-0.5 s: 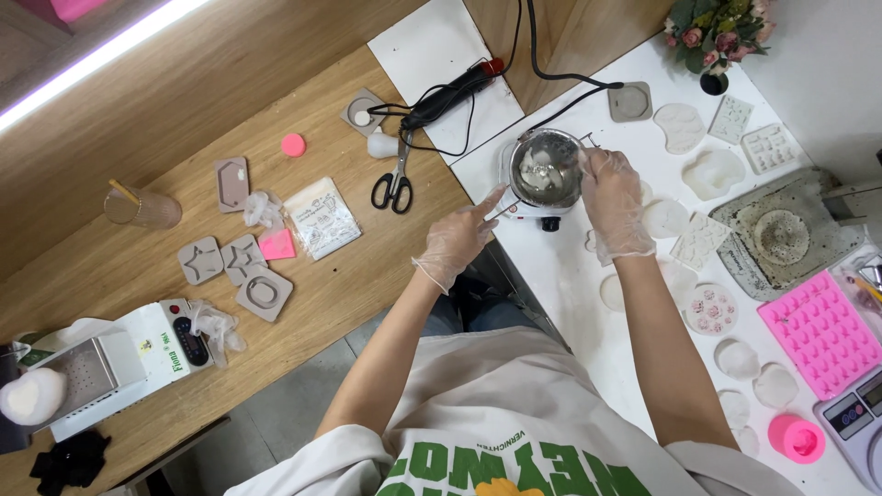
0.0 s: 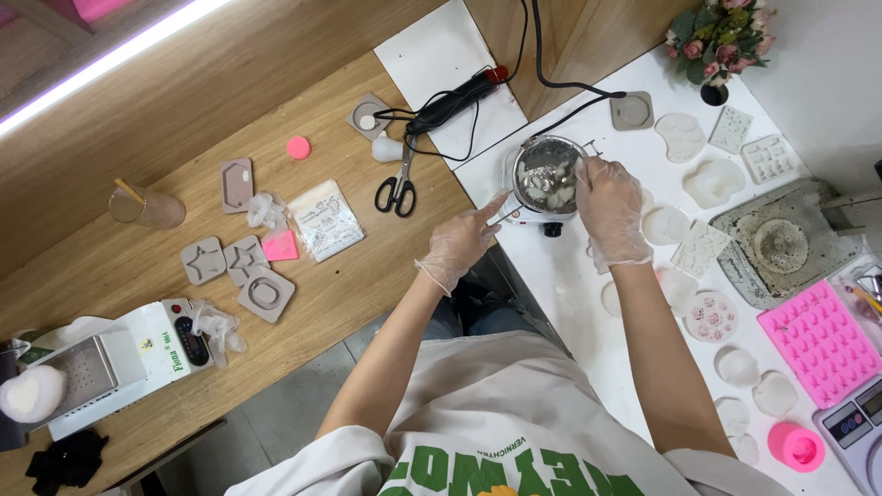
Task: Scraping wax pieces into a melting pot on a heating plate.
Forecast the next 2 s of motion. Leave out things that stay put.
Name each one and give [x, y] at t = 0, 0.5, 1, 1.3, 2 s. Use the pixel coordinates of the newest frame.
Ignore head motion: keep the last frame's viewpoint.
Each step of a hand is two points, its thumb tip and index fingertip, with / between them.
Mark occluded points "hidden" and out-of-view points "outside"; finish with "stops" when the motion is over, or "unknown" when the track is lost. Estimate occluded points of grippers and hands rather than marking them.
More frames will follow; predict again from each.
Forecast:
metal spoon: [565, 172] [572, 176] [552, 178] [555, 171] [547, 177]
right hand: [579, 170]/[582, 174] [580, 168]/[583, 174] [563, 173]/[567, 181] [573, 162]/[571, 166] [563, 171]/[566, 183]

